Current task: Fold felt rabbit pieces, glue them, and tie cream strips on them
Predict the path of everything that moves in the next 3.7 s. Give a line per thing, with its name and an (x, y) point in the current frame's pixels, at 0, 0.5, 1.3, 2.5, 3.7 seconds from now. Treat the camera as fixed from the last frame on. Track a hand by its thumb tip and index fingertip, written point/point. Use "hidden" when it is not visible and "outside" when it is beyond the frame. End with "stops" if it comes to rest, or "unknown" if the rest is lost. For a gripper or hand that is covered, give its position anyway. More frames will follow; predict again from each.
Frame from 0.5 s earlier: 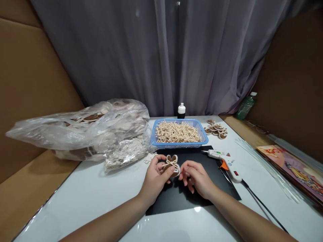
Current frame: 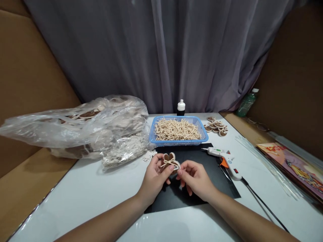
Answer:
brown felt rabbit piece with cream bow: (171, 163) (172, 163) (223, 120) (221, 128) (221, 128)
left hand: (174, 165)/(168, 160) (173, 162)/(170, 160) (164, 163)/(167, 168) (159, 214)/outside (169, 215)/(171, 234)
right hand: (176, 170)/(179, 173) (181, 170)/(180, 172) (224, 120)/(223, 123) (178, 225)/(167, 215) outside

